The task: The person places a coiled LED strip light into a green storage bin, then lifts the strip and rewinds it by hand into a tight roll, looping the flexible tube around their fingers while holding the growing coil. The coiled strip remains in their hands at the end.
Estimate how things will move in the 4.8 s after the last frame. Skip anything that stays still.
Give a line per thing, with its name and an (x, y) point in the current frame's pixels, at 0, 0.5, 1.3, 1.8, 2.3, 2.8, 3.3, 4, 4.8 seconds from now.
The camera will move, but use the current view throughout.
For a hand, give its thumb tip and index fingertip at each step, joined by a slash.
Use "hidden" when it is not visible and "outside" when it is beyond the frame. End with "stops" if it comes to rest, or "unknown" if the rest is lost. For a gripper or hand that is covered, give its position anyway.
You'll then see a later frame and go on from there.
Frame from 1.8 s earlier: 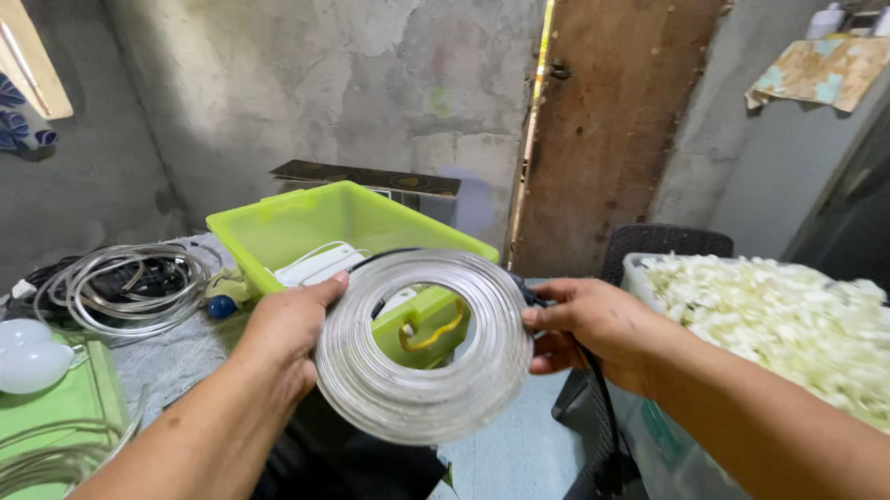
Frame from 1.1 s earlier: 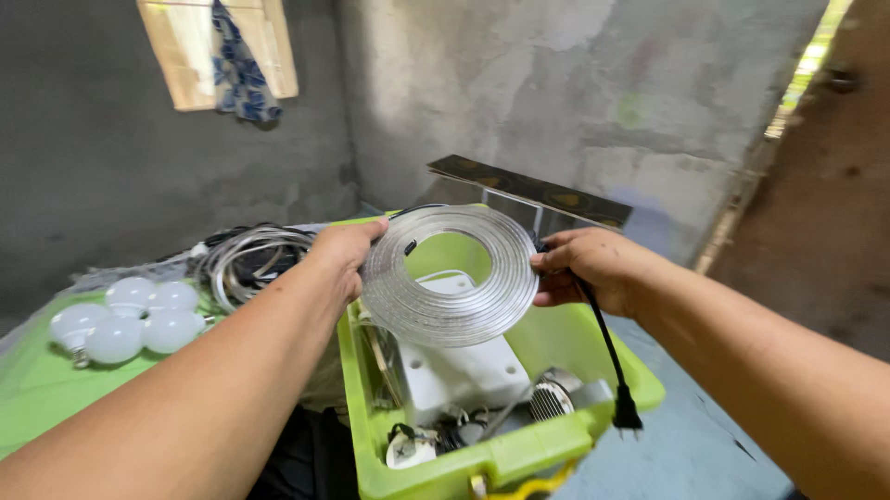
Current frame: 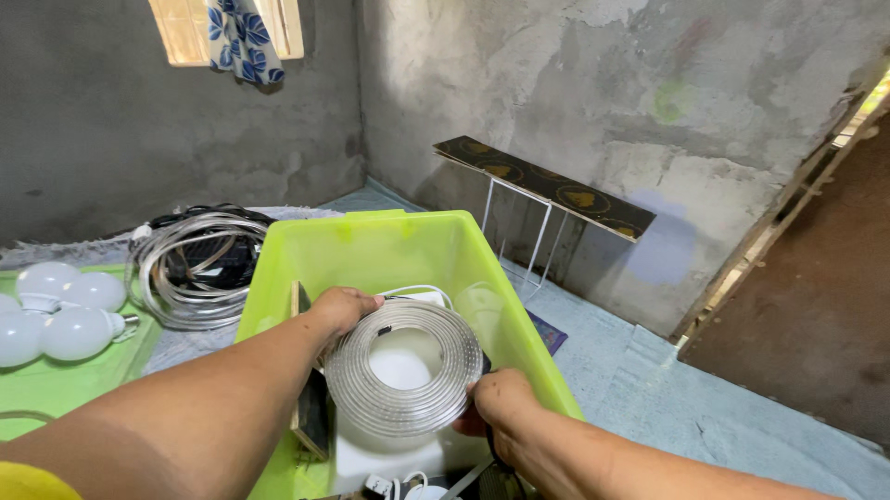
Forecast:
tightly coiled LED strip with black plug: (403, 367) (418, 390) (413, 389) (408, 392) stops
left hand: (398, 291)/(396, 301) (416, 327)/(403, 321) unknown
right hand: (472, 378)/(461, 390) (481, 391)/(463, 401) (469, 425)/(476, 407) (475, 412)/(478, 384) (475, 419)/(471, 384) (501, 384)/(492, 385) (503, 435)/(501, 432) outside/(417, 484) (467, 406)/(462, 379)

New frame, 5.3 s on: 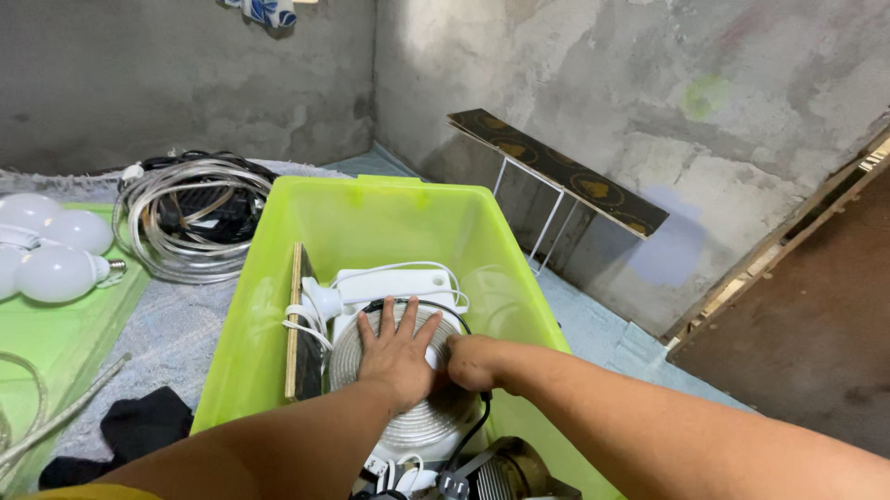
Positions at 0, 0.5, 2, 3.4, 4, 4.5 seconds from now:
left hand: (445, 371)/(434, 316) (435, 395)/(409, 317) (388, 441)/(404, 434) (413, 434)/(401, 398) (389, 423)/(391, 380) (361, 458)/(382, 429)
right hand: (454, 377)/(457, 352) (446, 425)/(445, 349) (494, 415)/(472, 433) (444, 411)/(442, 407) (431, 443)/(424, 432) (399, 478)/(403, 462)

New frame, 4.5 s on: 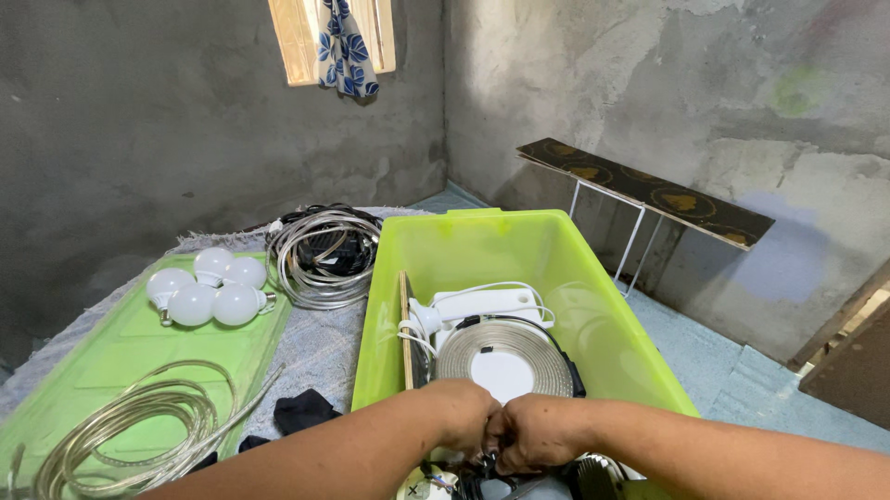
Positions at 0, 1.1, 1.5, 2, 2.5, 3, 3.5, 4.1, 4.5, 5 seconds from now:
left hand: (467, 461)/(482, 436) (487, 445)/(474, 405) (498, 458)/(503, 396) (508, 453)/(511, 399) (521, 456)/(480, 360) (518, 461)/(480, 383) (515, 461)/(465, 361) (519, 462)/(469, 374) (516, 445)/(468, 354) (512, 444)/(478, 374)
right hand: (504, 477)/(505, 464) (503, 458)/(509, 443) (536, 412)/(531, 394) (513, 432)/(531, 372) (492, 372)/(493, 332) (486, 380)/(487, 348) (477, 374)/(484, 339) (479, 386)/(484, 346) (490, 368)/(492, 336) (487, 387)/(489, 347)

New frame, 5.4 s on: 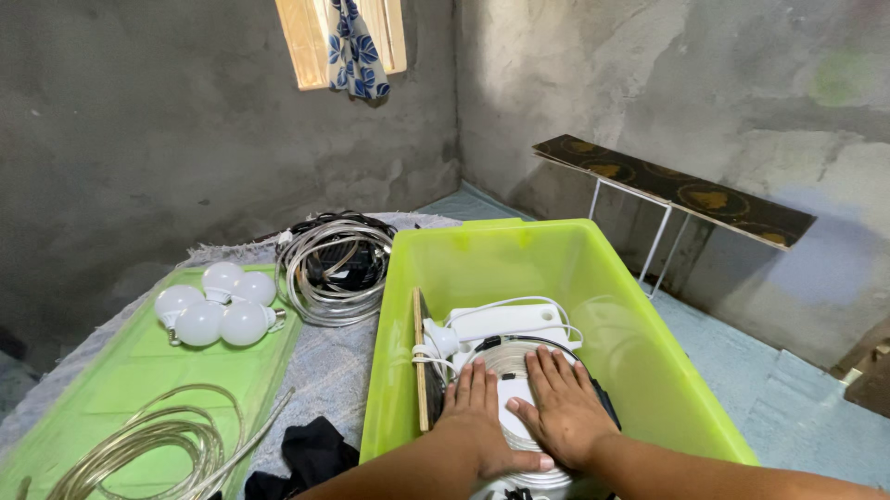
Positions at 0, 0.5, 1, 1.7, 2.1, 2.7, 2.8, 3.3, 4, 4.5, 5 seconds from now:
left hand: (548, 468)/(485, 370) (548, 473)/(486, 372) (574, 451)/(533, 368) (586, 452)/(563, 380) (567, 423)/(545, 346) (519, 399)/(493, 303) (472, 394)/(441, 307) outside/(258, 470) (235, 494)/(221, 421) (313, 320)/(318, 324) (364, 269)/(371, 295)
right hand: (513, 402)/(533, 354) (509, 407)/(532, 356) (575, 329)/(558, 315) (568, 382)/(562, 366) (579, 390)/(553, 370) (538, 411)/(536, 398) (520, 442)/(521, 418) outside outside outside outside

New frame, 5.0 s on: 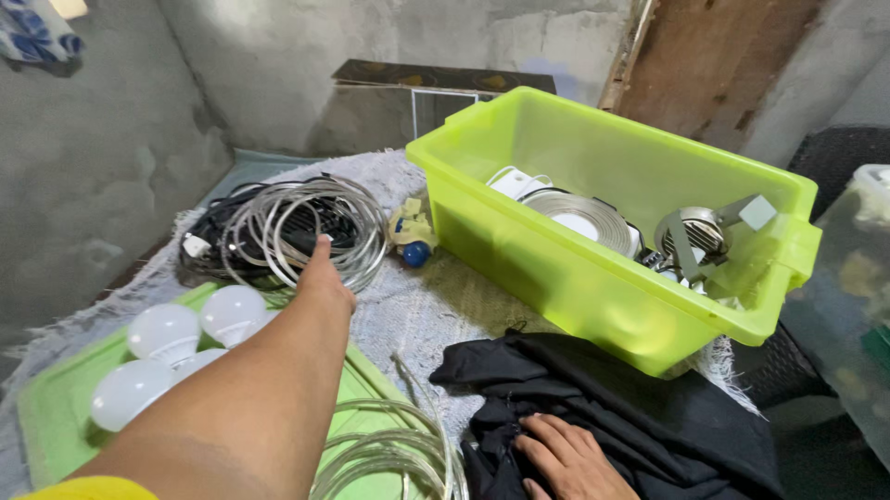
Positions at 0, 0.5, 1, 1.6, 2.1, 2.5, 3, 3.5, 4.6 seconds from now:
loosely looped clear LED strip: (309, 235) (302, 232) (318, 204) (474, 253) (617, 327) (732, 481) (654, 464) (599, 499) (508, 477)
left hand: (323, 232)/(327, 263) (323, 236)/(317, 260) (325, 197)/(308, 199) (393, 154)/(364, 170) (490, 198)/(494, 203) (532, 318)/(558, 371) (534, 399)/(526, 395) (390, 339)/(390, 355) outside/(527, 484)
right hand: (529, 482)/(520, 436) (530, 491)/(519, 444) (523, 481)/(513, 437) (494, 428)/(493, 366) (644, 454)/(642, 463) outside outside outside/(883, 314) outside

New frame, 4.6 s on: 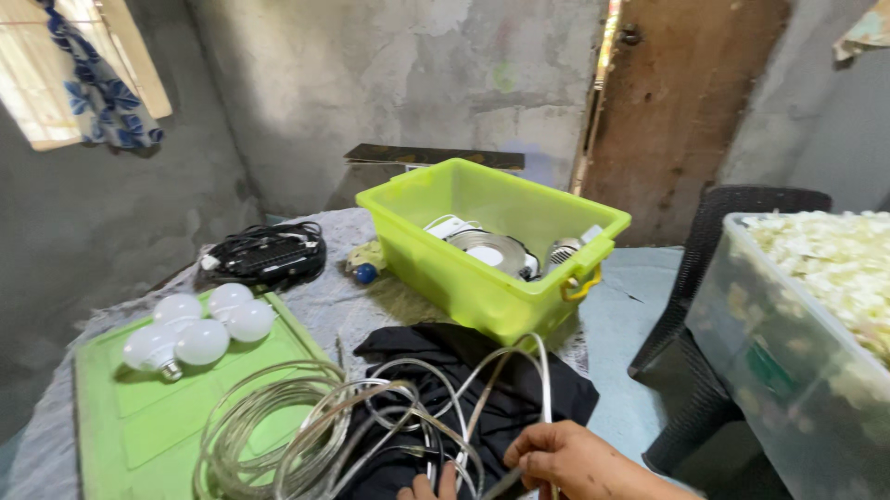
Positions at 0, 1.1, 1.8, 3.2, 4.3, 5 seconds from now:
loosely looped clear LED strip: (403, 431) (484, 409) (480, 425) outside (702, 412) (679, 258)
left hand: outside/(448, 473) (406, 360)/(406, 361) (415, 389)/(405, 381) (611, 421)/(612, 435) (753, 374)/(753, 378) (669, 276)/(667, 285)
right hand: (525, 465)/(512, 468) outside (775, 338)/(751, 351) outside (822, 380)/(790, 364) outside/(852, 317)

